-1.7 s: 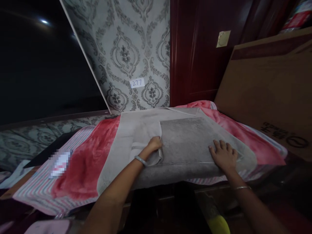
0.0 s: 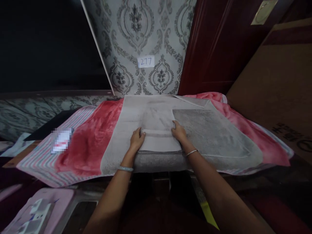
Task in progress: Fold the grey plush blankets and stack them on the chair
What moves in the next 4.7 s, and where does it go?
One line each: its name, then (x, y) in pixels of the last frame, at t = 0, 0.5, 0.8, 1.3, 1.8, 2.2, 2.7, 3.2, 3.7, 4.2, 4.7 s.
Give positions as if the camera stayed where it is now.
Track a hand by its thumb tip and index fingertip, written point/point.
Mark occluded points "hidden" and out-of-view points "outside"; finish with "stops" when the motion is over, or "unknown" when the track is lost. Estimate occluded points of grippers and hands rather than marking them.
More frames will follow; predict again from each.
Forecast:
small grey plush blanket with striped border: (181, 131) (184, 130) (184, 129) (180, 130) (178, 124) (176, 127) (179, 132) (173, 127) (148, 133) (150, 133) (151, 131)
left hand: (144, 133)/(140, 128) (143, 134)/(143, 128) (144, 134)/(143, 128) (144, 136)/(146, 130) (148, 146)/(150, 137) (146, 147)/(149, 137) (143, 139)/(139, 133) (143, 142)/(146, 132) (112, 143)/(115, 137) (141, 148)/(142, 137) (140, 144)/(141, 136)
right hand: (173, 129)/(174, 121) (175, 128)/(175, 121) (174, 132)/(176, 122) (155, 128)/(152, 122) (145, 122)/(142, 117) (151, 111)/(151, 108) (161, 114)/(162, 110) (161, 104)/(162, 101) (135, 113)/(134, 107) (139, 117)/(139, 112) (191, 117)/(194, 113)

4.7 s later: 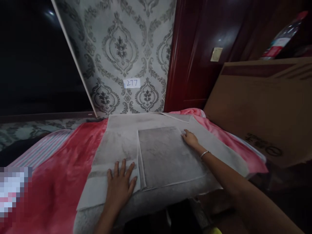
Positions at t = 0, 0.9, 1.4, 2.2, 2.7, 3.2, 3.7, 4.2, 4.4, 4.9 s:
small grey plush blanket with striped border: (144, 156) (141, 162) (130, 161) (129, 158) (129, 161) (127, 158) (128, 159) (126, 161) (127, 162) (128, 164)
left hand: (132, 177)/(132, 165) (123, 159)/(126, 152) (112, 162)/(113, 159) (107, 165)/(104, 169) (104, 168)/(104, 170) (105, 167)/(104, 169) (104, 167)/(102, 165) (123, 172)/(120, 160) (124, 175)/(121, 162) (97, 194)/(93, 180)
right hand: (182, 135)/(184, 130) (151, 131)/(147, 124) (149, 147)/(147, 144) (159, 152)/(158, 150) (160, 152)/(158, 150) (131, 172)/(128, 157) (126, 171)/(123, 159) (126, 164)/(120, 158) (125, 156)/(120, 149) (128, 137)/(129, 133)

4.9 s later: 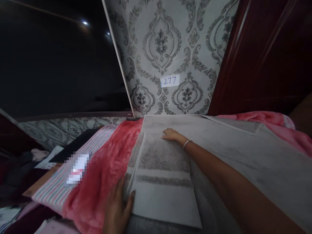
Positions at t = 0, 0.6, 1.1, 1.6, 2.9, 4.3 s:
small grey plush blanket with striped border: (161, 169) (160, 169) (159, 155) (195, 183) (190, 177) (187, 179)
left hand: (132, 193)/(129, 176) (131, 189)/(117, 176) (121, 192)/(114, 181) (158, 143)/(153, 135) (166, 163)/(160, 151) (156, 172)/(153, 161)
right hand: (162, 138)/(162, 134) (158, 132)/(156, 127) (190, 111)/(193, 104) (239, 175)/(234, 168) (211, 162)/(214, 150) (199, 171)/(198, 157)

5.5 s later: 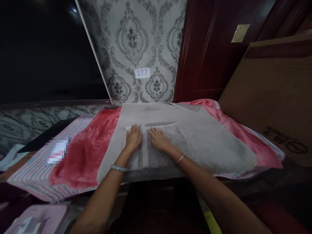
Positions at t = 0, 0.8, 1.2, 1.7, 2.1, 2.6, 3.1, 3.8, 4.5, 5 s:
small grey plush blanket with striped border: (155, 144) (154, 147) (154, 146) (154, 132) (154, 118) (156, 144) (155, 143) stops
left hand: (140, 135)/(140, 129) (136, 134)/(131, 129) (132, 134)/(123, 129) (127, 118)/(126, 116) (126, 122)/(122, 118) (115, 158)/(123, 155) (148, 135)/(147, 128) (141, 135)/(142, 128) (141, 139)/(143, 131) (142, 138)/(143, 130)
right hand: (152, 139)/(149, 131) (174, 126)/(176, 123) (171, 127)/(174, 125) (175, 111)/(176, 110) (183, 118)/(185, 114) (198, 157)/(189, 152) (156, 133)/(156, 125) (170, 132)/(173, 126) (162, 129)/(166, 123) (167, 131)/(170, 124)

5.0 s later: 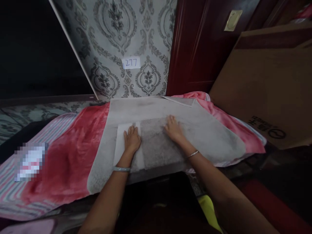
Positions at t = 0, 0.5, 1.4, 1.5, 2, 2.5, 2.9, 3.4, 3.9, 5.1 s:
right hand: (162, 127)/(165, 119) (169, 142)/(171, 133) (160, 156)/(162, 143) (170, 155)/(171, 142) (184, 152)/(185, 141) (183, 148)/(185, 139) (176, 147)/(175, 137) (153, 152)/(151, 143) (145, 139)/(143, 130) (170, 124)/(172, 119)

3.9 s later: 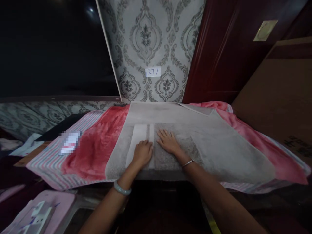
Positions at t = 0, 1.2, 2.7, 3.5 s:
left hand: (152, 145)/(153, 140) (150, 130)/(149, 125) (138, 135)/(136, 131) (133, 148)/(134, 139)
right hand: (157, 140)/(157, 132) (184, 130)/(186, 125) (195, 163)/(196, 152) (183, 174)/(173, 173)

